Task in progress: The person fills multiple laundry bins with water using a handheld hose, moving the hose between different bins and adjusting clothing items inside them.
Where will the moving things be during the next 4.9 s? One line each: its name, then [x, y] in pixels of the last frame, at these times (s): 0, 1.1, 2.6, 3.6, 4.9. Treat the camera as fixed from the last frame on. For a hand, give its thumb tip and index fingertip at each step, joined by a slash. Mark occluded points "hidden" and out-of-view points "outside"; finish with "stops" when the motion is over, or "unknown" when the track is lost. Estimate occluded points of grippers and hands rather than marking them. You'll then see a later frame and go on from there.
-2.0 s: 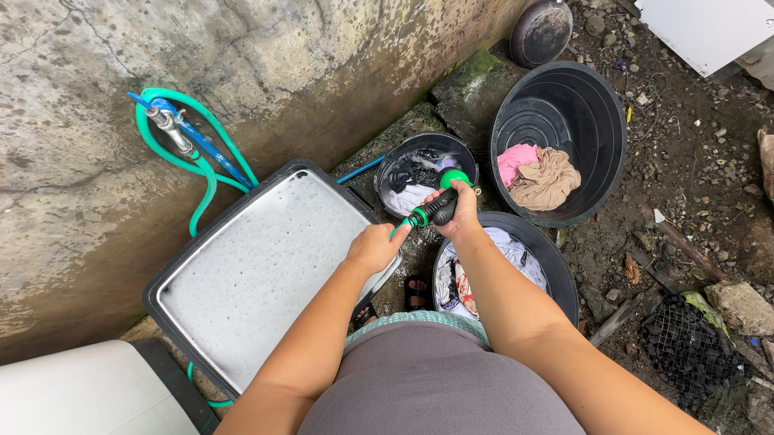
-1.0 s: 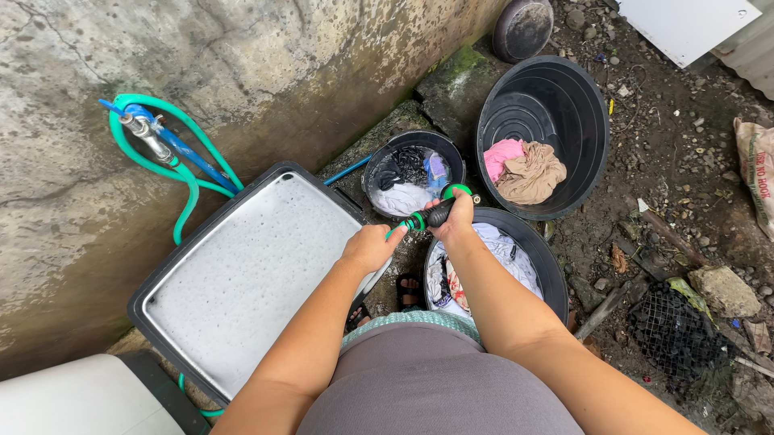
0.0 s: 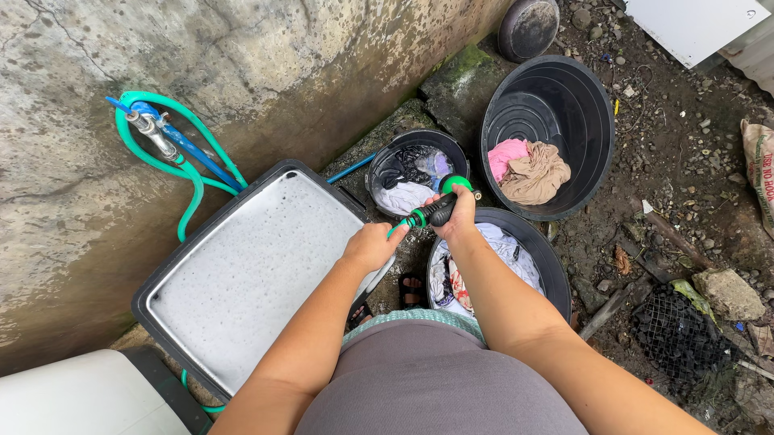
green garden hose with spray nozzle: [434, 209] [434, 210] [415, 206] [433, 217] [442, 210]
left hand: [406, 227]/[389, 248] [406, 228]/[387, 249] [388, 229]/[372, 249] [404, 234]/[386, 253] [413, 229]/[394, 248]
right hand: [454, 184]/[444, 193] [454, 186]/[444, 195] [431, 178]/[422, 188] [450, 192]/[441, 200] [463, 184]/[452, 193]

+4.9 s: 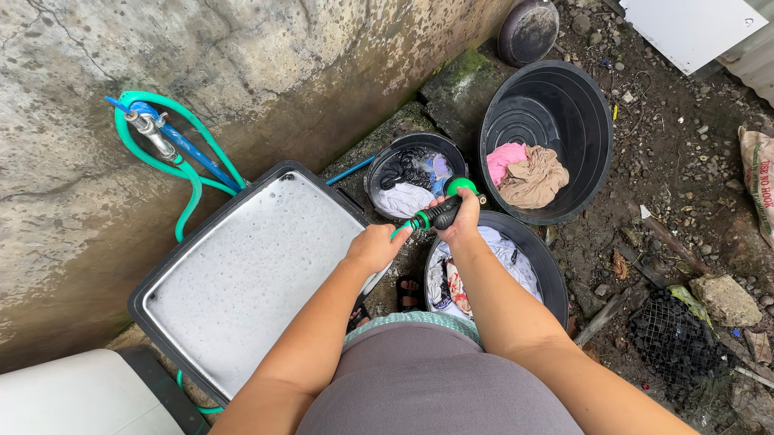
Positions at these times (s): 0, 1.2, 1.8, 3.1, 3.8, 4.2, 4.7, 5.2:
green garden hose with spray nozzle: [439, 211] [451, 217] [443, 225] [416, 222] [441, 226] [442, 223] [438, 218] [436, 216]
left hand: [410, 230]/[391, 248] [423, 232]/[404, 244] [415, 242]/[395, 257] [393, 246]/[375, 266] [413, 246]/[393, 260] [413, 244]/[393, 259] stops
right hand: [460, 187]/[449, 195] [474, 192]/[464, 200] [459, 204]/[450, 210] [430, 198]/[421, 207] [461, 204]/[450, 211] [463, 200]/[451, 207] [458, 195]/[447, 202] [456, 193]/[445, 201]

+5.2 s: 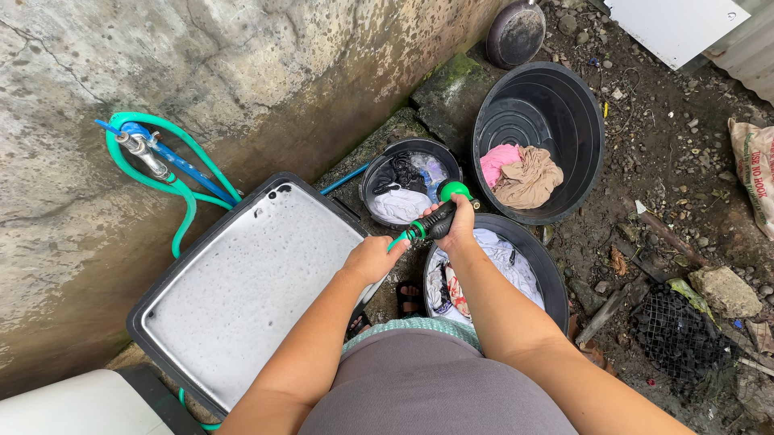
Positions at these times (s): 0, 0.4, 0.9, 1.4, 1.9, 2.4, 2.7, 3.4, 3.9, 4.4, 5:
green garden hose with spray nozzle: [434, 217] [421, 210] [411, 213] [422, 218] [441, 224] [439, 235] [432, 235] [428, 212] [445, 217] [447, 223] [445, 224]
left hand: [408, 242]/[390, 261] [393, 238]/[378, 256] [387, 240]/[370, 260] [396, 241]/[379, 259] [415, 245]/[395, 261] [413, 252]/[393, 269] [409, 255]/[389, 272] [404, 242]/[389, 261] [419, 243]/[402, 257] stops
right hand: [453, 193]/[443, 202] [436, 186]/[428, 195] [426, 188]/[417, 198] [439, 195]/[429, 204] [457, 202]/[448, 210] [452, 214]/[443, 220] [445, 215]/[435, 220] [441, 187]/[433, 196] [465, 193]/[455, 201] [464, 199]/[454, 208] [463, 201]/[453, 210]

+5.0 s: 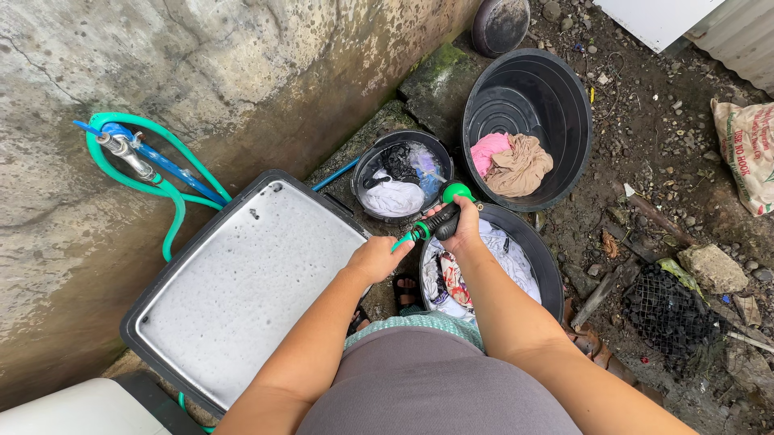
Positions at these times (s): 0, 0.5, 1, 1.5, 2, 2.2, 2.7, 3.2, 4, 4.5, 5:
green garden hose with spray nozzle: [438, 219] [438, 218] [438, 218] [436, 220] [429, 217] [424, 211] [431, 215] [432, 221] stops
left hand: [411, 244]/[393, 259] [411, 244]/[393, 258] [411, 244]/[393, 259] [412, 244]/[392, 259] [401, 239]/[382, 256] [398, 236]/[381, 252] [408, 241]/[391, 258] [414, 249]/[398, 266] stops
right hand: [455, 195]/[445, 204] [454, 194]/[445, 203] [455, 196]/[445, 204] [455, 196]/[444, 205] [447, 191]/[435, 203] [435, 188]/[427, 198] [443, 194]/[436, 201] [441, 198]/[433, 205] [448, 198]/[438, 206] stops

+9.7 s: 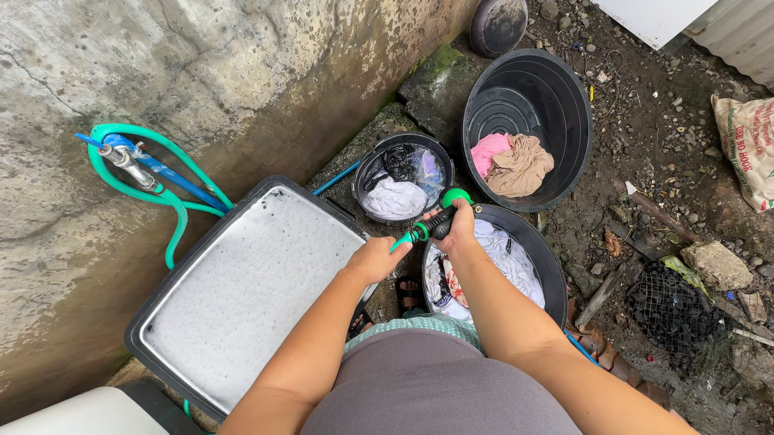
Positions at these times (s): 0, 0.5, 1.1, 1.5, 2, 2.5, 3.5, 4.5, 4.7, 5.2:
green garden hose with spray nozzle: [437, 220] [426, 213] [387, 191] [369, 195] [394, 208] [395, 189] [381, 188] [424, 212] [438, 210] [474, 208]
left hand: [409, 246]/[393, 259] [401, 240]/[386, 256] [368, 225]/[358, 249] [350, 221]/[348, 257] [370, 219]/[372, 243] [387, 199]/[381, 222] [357, 189]/[370, 227] [393, 220]/[397, 246] [407, 217]/[405, 242] [442, 218]/[438, 244]
right hand: [454, 199]/[442, 207] [440, 189]/[429, 199] [396, 165]/[388, 180] [376, 163]/[364, 186] [406, 175]/[397, 191] [399, 150]/[390, 172] [382, 159]/[375, 174] [427, 185]/[420, 196] [447, 183]/[437, 196] [492, 181]/[476, 194]

